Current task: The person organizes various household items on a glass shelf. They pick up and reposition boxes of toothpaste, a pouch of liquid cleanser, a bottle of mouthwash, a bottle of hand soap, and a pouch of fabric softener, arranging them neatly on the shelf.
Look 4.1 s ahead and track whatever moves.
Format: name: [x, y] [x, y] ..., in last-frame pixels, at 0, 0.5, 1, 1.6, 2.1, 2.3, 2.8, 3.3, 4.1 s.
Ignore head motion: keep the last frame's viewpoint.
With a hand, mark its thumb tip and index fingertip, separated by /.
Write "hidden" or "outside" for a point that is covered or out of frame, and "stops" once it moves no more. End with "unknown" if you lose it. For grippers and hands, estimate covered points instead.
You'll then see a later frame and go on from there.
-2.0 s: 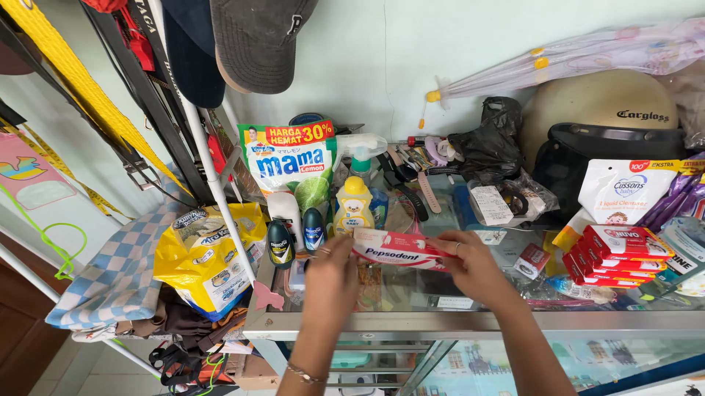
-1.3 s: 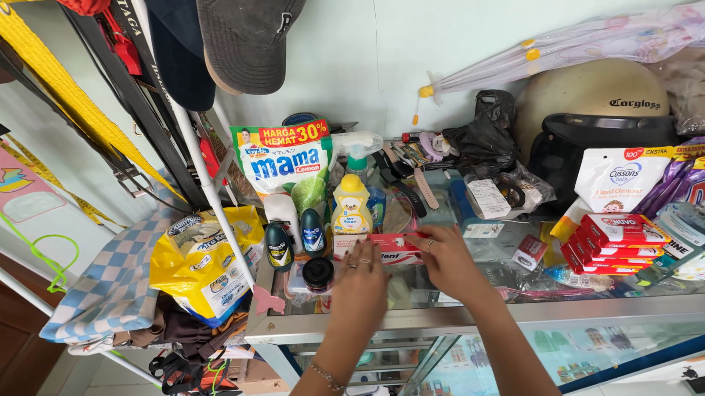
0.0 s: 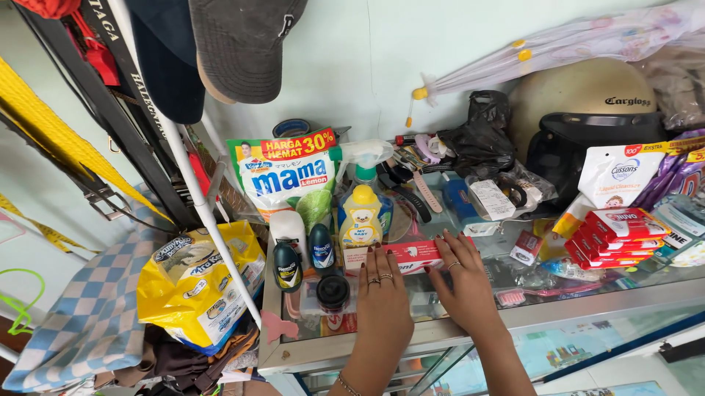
pink toothbrush: [541, 294] [541, 294] [541, 294] [541, 294] [541, 294] [541, 294] [541, 294] [520, 301] [412, 299]
small jar with black lid: [333, 293] [333, 293] [334, 303] [332, 309] [329, 302] stops
left hand: [397, 301]/[386, 255] [379, 316]/[364, 282] [310, 341]/[304, 308] [299, 294]/[285, 273] [334, 304]/[309, 272] [396, 303]/[385, 265] [392, 291]/[384, 256] [389, 295]/[385, 255] [396, 304]/[396, 291]
right hand: [432, 271]/[438, 239] [430, 276]/[433, 254] [368, 323]/[364, 297] [367, 327]/[362, 302] [438, 269]/[450, 242] [432, 272]/[443, 244] [416, 271]/[417, 242] [514, 294]/[506, 276] [430, 304]/[424, 293]

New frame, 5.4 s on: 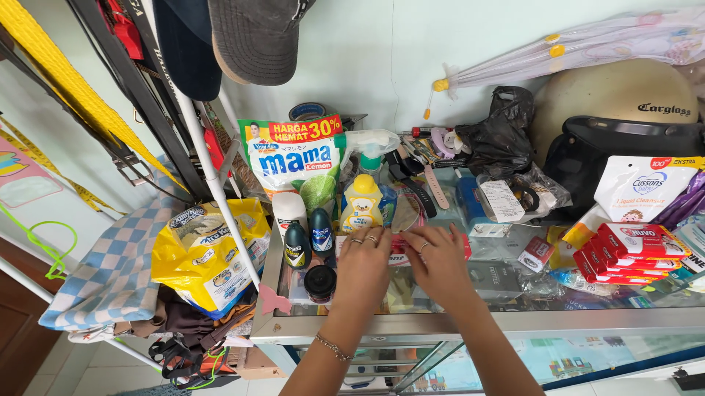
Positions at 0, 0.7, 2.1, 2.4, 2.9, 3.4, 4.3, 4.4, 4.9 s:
pink toothbrush: [397, 236] [418, 226] [411, 242] stops
red Nuvo soap box: [642, 241] [642, 241] [661, 242] [630, 244] [632, 245] [620, 242] [585, 245] [579, 246] [555, 249]
red Nuvo soap box: [633, 261] [633, 261] [647, 264] [618, 265] [621, 267] [607, 265] [567, 268] [562, 269] [539, 272]
red Nuvo soap box: [625, 272] [625, 272] [644, 273] [618, 275] [620, 278] [607, 277] [569, 280] [563, 281] [542, 284]
red Nuvo soap box: [616, 279] [616, 279] [637, 281] [610, 283] [610, 287] [594, 284] [552, 288] [547, 288] [525, 291]
left hand: [380, 254]/[386, 232] [400, 249]/[407, 220] [635, 284]/[641, 226] [613, 283]/[620, 230] [638, 270]/[583, 232] [635, 269]/[573, 230] [585, 274]/[533, 234] [578, 275]/[526, 234] [551, 277]/[505, 239]
right hand: [408, 250]/[403, 236] [434, 249]/[430, 230] [668, 291]/outside [675, 268]/[665, 234] [667, 273]/[645, 244] [644, 274]/[626, 247] [609, 276]/[592, 242] [605, 276]/[587, 242] [577, 279]/[564, 246]

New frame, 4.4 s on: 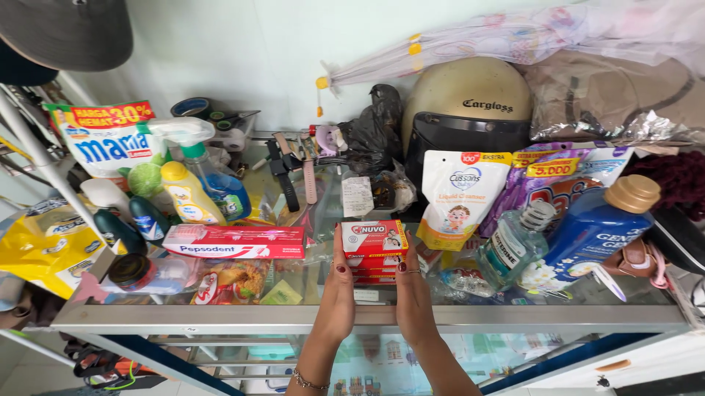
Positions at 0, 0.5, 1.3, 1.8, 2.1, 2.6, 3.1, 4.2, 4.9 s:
red Nuvo soap box: [373, 236] [351, 239] [337, 248] [311, 248] [323, 244] [336, 238] [323, 237] [228, 270] [220, 266]
red Nuvo soap box: [373, 261] [354, 263] [347, 272] [323, 273] [336, 270] [348, 265] stops
red Nuvo soap box: [373, 272] [354, 275] [345, 283] [321, 284] [335, 281] [338, 272] stops
red Nuvo soap box: [373, 280] [355, 283] [348, 292] [325, 292] [339, 290] [342, 283] stops
left hand: [340, 262]/[335, 226] [318, 264]/[314, 230] [304, 279]/[305, 237] [272, 275]/[278, 237] [287, 271]/[290, 233] [302, 272]/[303, 234] [290, 269]/[292, 230] [207, 293]/[210, 266] [214, 298]/[214, 261]
right hand: [404, 267]/[406, 235] [382, 269]/[387, 239] [373, 278]/[378, 245] [349, 282]/[356, 253] [361, 277]/[369, 251] [381, 271]/[390, 242] [364, 267]/[367, 238] [248, 289]/[253, 263] [223, 296]/[221, 266]

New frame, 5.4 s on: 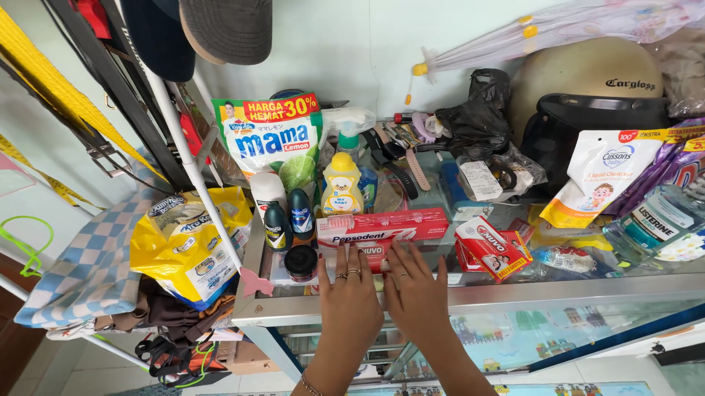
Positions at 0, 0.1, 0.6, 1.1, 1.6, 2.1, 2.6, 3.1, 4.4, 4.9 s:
red Nuvo soap box: [372, 256] [372, 254] [377, 260] [378, 261] [377, 261] [379, 260] [382, 262] hidden [378, 276] [378, 276]
red Nuvo soap box: [492, 247] [492, 247] [492, 247] [492, 247] [492, 247] [484, 239] [433, 248] [389, 245] [383, 249] [385, 250]
left hand: [372, 285]/[361, 254] [374, 282]/[365, 251] [367, 290]/[365, 251] [369, 294]/[365, 253] [374, 296]/[370, 253] [392, 277]/[379, 245] [373, 269]/[361, 240] [362, 259]/[357, 238] [358, 253]/[345, 223] [369, 275]/[357, 248]
right hand: [387, 278]/[387, 250] [385, 281]/[385, 254] [378, 239]/[373, 214] [377, 239]/[375, 214] [392, 275]/[393, 250] [471, 258]/[493, 231] [430, 270]/[441, 231] [372, 290]/[364, 248] [416, 254]/[418, 222] [409, 256]/[413, 234]

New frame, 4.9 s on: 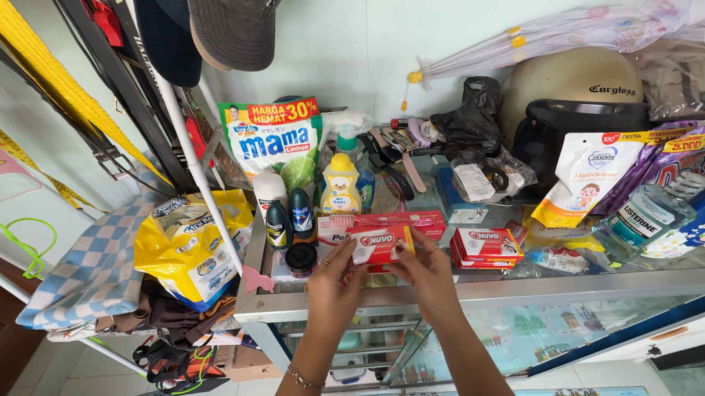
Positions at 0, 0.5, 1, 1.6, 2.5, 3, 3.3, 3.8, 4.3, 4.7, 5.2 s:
red Nuvo soap box: [486, 244] [486, 244] [486, 244] [502, 231] [468, 218] [377, 250] [366, 244] [365, 248] [383, 247] [374, 230] [374, 234]
left hand: [366, 267]/[354, 242] [360, 259]/[356, 244] [353, 269]/[365, 241] [458, 271]/[444, 232] [427, 239]/[406, 216] [376, 246]/[368, 241] [378, 268]/[368, 251] [368, 254]/[355, 230] [384, 262]/[373, 233] [371, 251]/[350, 220] [364, 260]/[355, 232]
right hand: [403, 249]/[408, 229] [396, 254]/[405, 233] [393, 257]/[391, 237] [493, 242]/[504, 223] [445, 241]/[452, 212] [410, 240]/[403, 235] [385, 247]/[403, 224] [410, 253]/[410, 220] [408, 244]/[401, 228] [395, 248]/[401, 222] [392, 260]/[399, 228]

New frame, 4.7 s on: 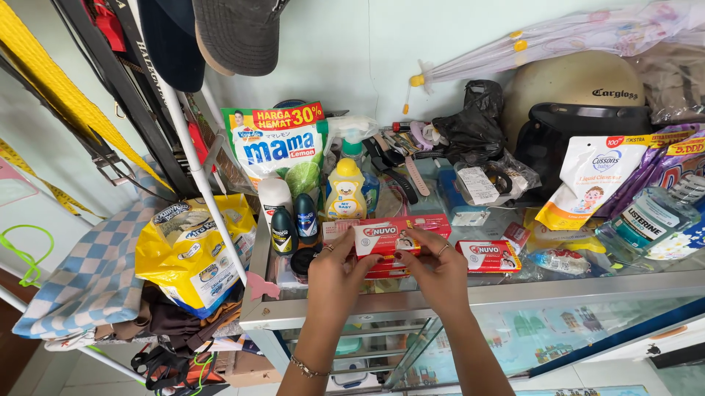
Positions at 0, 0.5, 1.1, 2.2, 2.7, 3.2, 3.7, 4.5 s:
red Nuvo soap box: [386, 238] [383, 242] [383, 249] [383, 249] [383, 249] [383, 249] [383, 249] [396, 249]
red Nuvo soap box: [489, 256] [489, 256] [476, 252] [389, 237] [378, 240] [389, 223] [382, 232] [385, 232]
left hand: [378, 257]/[356, 226] [370, 266]/[361, 238] [431, 272]/[420, 235] [347, 219]/[369, 219] [354, 222]/[368, 225] [374, 224]/[362, 206] [355, 230]/[338, 209] [364, 256]/[350, 230]
right hand: [401, 254]/[407, 228] [397, 266]/[405, 234] [447, 260]/[482, 230] [368, 279]/[364, 237] [386, 255]/[388, 212] [399, 220]/[406, 204] [415, 219]/[411, 203] [420, 261]/[420, 231]

